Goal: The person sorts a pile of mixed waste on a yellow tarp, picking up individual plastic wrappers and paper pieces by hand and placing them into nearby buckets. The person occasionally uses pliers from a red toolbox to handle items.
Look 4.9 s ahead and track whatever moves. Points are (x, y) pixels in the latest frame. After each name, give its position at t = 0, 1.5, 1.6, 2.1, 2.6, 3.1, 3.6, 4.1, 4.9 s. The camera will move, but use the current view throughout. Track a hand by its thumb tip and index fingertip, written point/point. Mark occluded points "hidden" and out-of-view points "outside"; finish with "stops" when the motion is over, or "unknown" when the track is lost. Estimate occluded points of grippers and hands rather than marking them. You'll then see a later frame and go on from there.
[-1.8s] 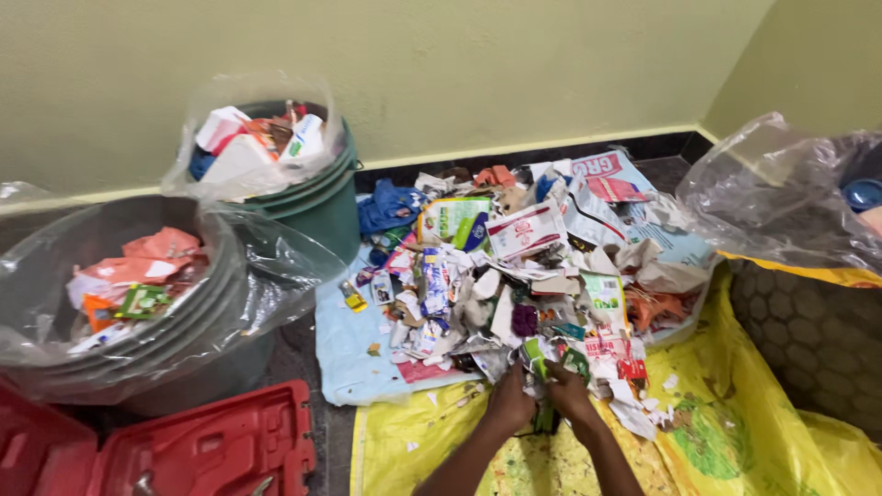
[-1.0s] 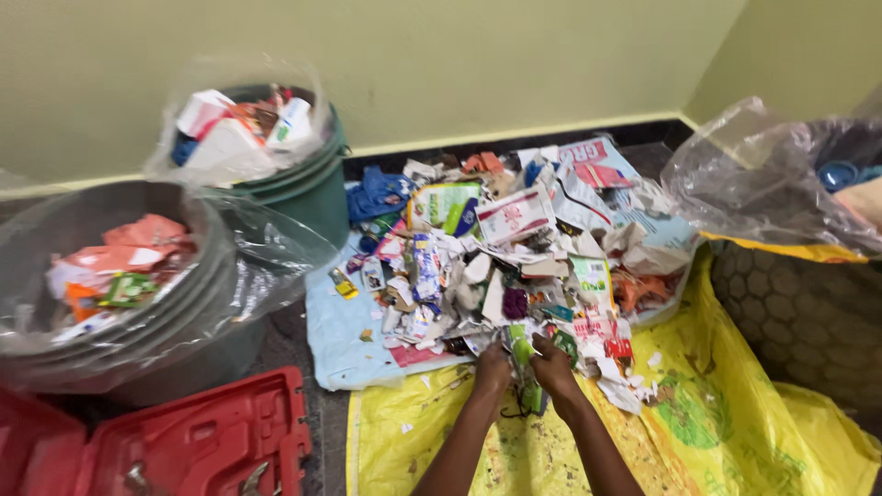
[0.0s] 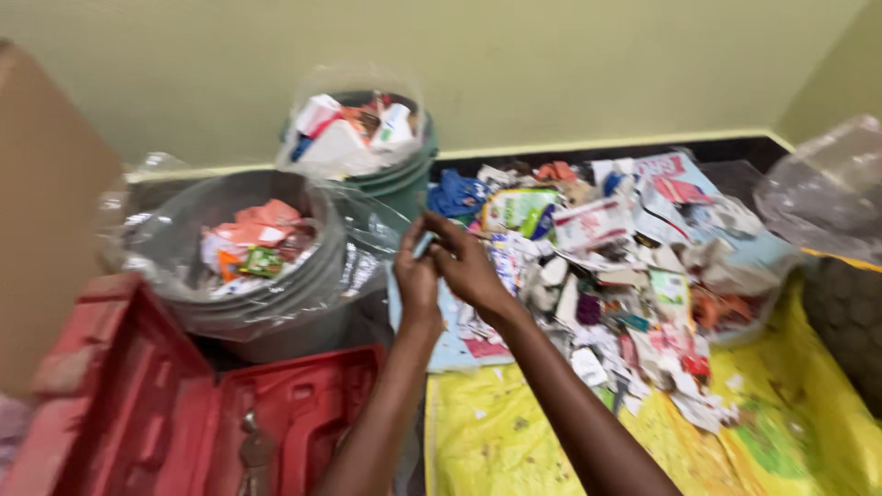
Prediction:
light green wrapper: (425, 242) (259, 262) (259, 262) (259, 262) (259, 262) (259, 262) (259, 262) (259, 262) hidden
black and green printed wrapper: hidden (604, 402) (604, 388) (543, 272) (286, 219) (283, 255) (283, 255) (283, 255) hidden
small dark green wrapper: hidden hidden hidden hidden hidden hidden (591, 389) (573, 321) (252, 253)
left hand: (436, 250)/(425, 220) (598, 424)/(610, 407) (609, 422)/(619, 406) (546, 311)/(555, 296) (299, 225)/(277, 205) (493, 307)/(494, 310) (580, 407)/(586, 382) (575, 360)/(575, 321) (271, 246)/(255, 234)
right hand: (437, 251)/(428, 214) (613, 402)/(612, 385) (612, 395)/(614, 374) (552, 292)/(558, 270) (319, 218)/(316, 185) (542, 335)/(541, 325) (601, 394)/(601, 380) (581, 333)/(579, 312) (335, 235)/(342, 219)

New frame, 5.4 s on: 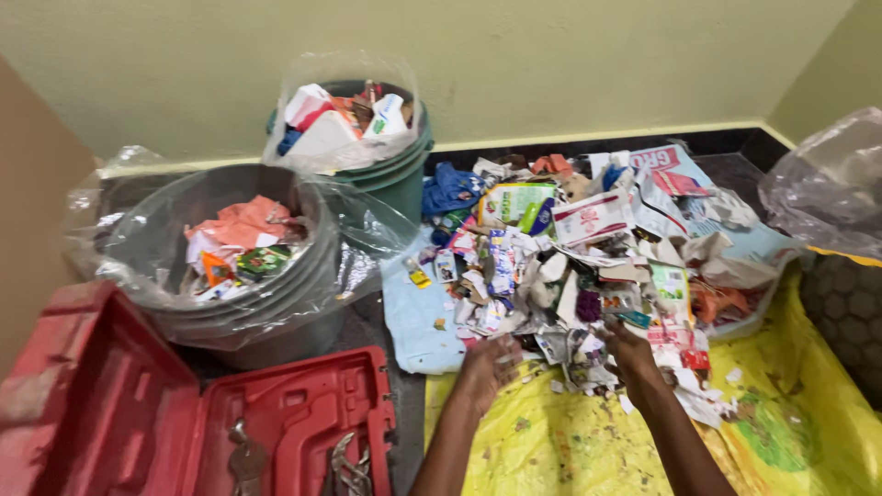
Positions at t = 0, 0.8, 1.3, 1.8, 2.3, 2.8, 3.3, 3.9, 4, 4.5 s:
bunch of silvery printed wrappers: (586, 358) (599, 363) (593, 269) (299, 187) (251, 261) stops
left hand: (503, 342)/(509, 339) (612, 404)/(620, 381) (592, 340)/(598, 294) (312, 223)/(301, 197) (404, 266)/(382, 230) (529, 384)/(528, 365) (531, 353)/(538, 327) (539, 334)/(535, 321) (554, 329)/(541, 313) (599, 296)/(570, 283)
right hand: (604, 335)/(606, 325) (603, 375)/(609, 360) (608, 299)/(601, 289) (313, 216)/(316, 186) (423, 251)/(430, 224) (607, 335)/(603, 325) (562, 374)/(555, 355) (587, 357)/(587, 339) (594, 353)/(588, 336) (592, 278)/(582, 284)

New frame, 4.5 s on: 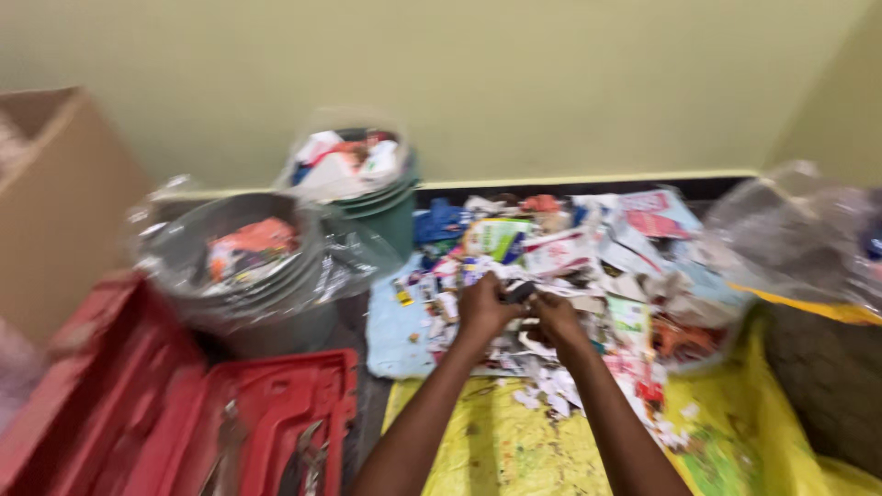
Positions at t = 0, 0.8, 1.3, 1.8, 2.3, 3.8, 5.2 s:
black-handled metal tool: (520, 292) (414, 345) (330, 428) (317, 436) (336, 398) (325, 410) (333, 383)
left hand: (523, 308)/(501, 295) (411, 392)/(400, 383) (322, 463)/(309, 449) (311, 459)/(300, 456) (326, 417)/(323, 416) (296, 444)/(298, 419) (556, 371)/(571, 357)
right hand: (534, 297)/(528, 302) (413, 358)/(423, 338) (318, 430)/(331, 394) (302, 440)/(317, 410) (343, 401)/(346, 391) (327, 396)/(330, 383) (603, 358)/(601, 346)

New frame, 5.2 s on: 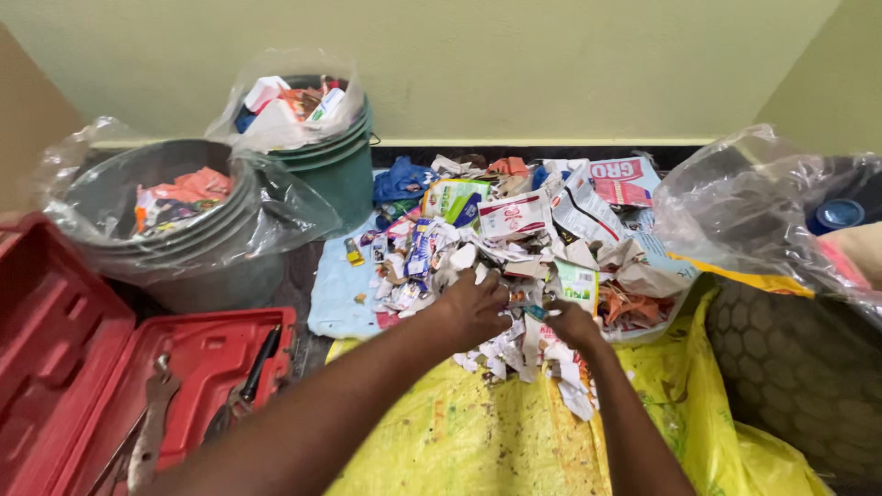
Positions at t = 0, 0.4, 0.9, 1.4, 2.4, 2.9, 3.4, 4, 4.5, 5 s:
green and yellow pouch: (576, 287) (576, 287) (572, 271) (587, 227) (296, 97) (163, 169) (215, 235) (184, 211) (198, 208) (198, 208)
red and white Krishna packet: (568, 351) (568, 351) (560, 323) (589, 284) (605, 378) stops
left hand: (485, 334)/(502, 321) (501, 319)/(515, 307) (496, 370)/(522, 380) (471, 290)/(477, 289) (310, 138)/(280, 105) (192, 231)/(208, 175) (219, 257)/(250, 242) (219, 210)/(223, 199) (319, 186)/(322, 188) (456, 332)/(496, 334)
right hand: (547, 323)/(548, 311) (591, 325)/(597, 313) (569, 303)/(572, 295) (630, 245)/(635, 242) (330, 159)/(325, 144) (188, 195)/(195, 181) (204, 198)/(206, 184) (203, 212)/(200, 178) (459, 299)/(468, 276) (527, 352)/(556, 321)

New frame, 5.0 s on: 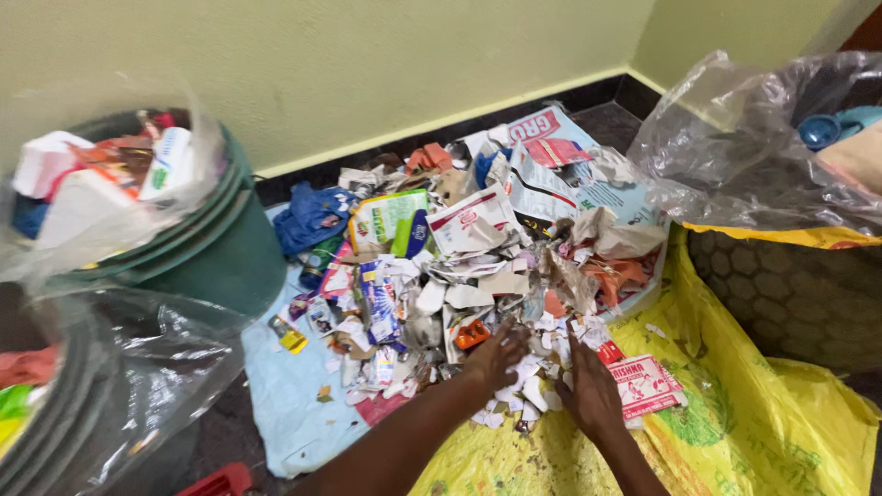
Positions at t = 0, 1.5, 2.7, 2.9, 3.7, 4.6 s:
red and white Krishna packet: (638, 386) (638, 386) (638, 386) (648, 389) (600, 301) (43, 316)
left hand: (470, 393)/(514, 374) (474, 314)/(487, 304) (468, 327)/(485, 310) (521, 328)/(522, 327) (584, 320)/(578, 291) (90, 299)/outside
right hand: (556, 384)/(576, 337) (581, 282)/(620, 262) (653, 336)/(647, 301) (663, 400)/(680, 356) (629, 314)/(637, 291) (74, 381)/(71, 320)

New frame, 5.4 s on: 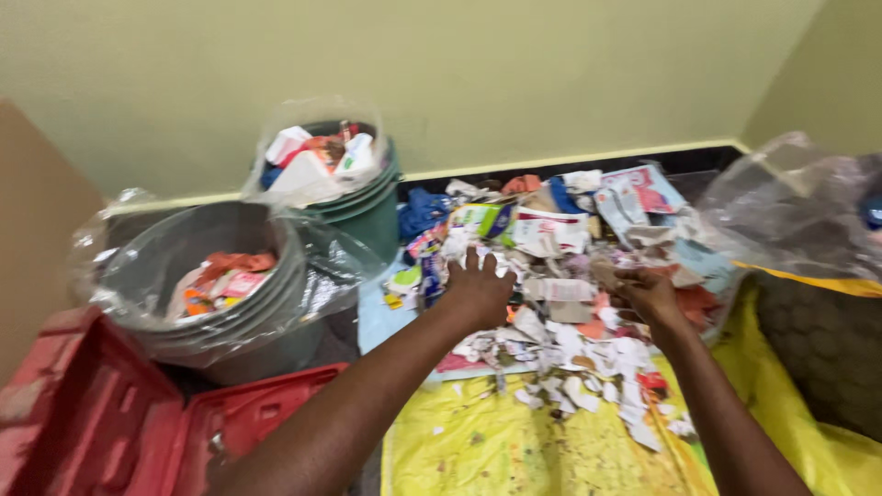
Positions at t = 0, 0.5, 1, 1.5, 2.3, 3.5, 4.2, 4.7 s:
handful of white paper scraps: hidden (584, 399) (565, 390) (566, 390) (471, 212) (213, 284) hidden hidden
left hand: (502, 310)/(512, 277) (584, 404)/(585, 385) (529, 413)/(542, 383) (558, 405)/(562, 381) (468, 235)/(466, 215) (426, 255)/(441, 247) (540, 392)/(552, 363) (513, 355)/(522, 359)
right hand: (617, 287)/(615, 278) (656, 409)/(653, 400) (574, 436)/(586, 385) (560, 402)/(572, 374) (461, 243)/(469, 211) (468, 294)/(475, 282) (570, 374)/(588, 358) (560, 327)/(573, 313)

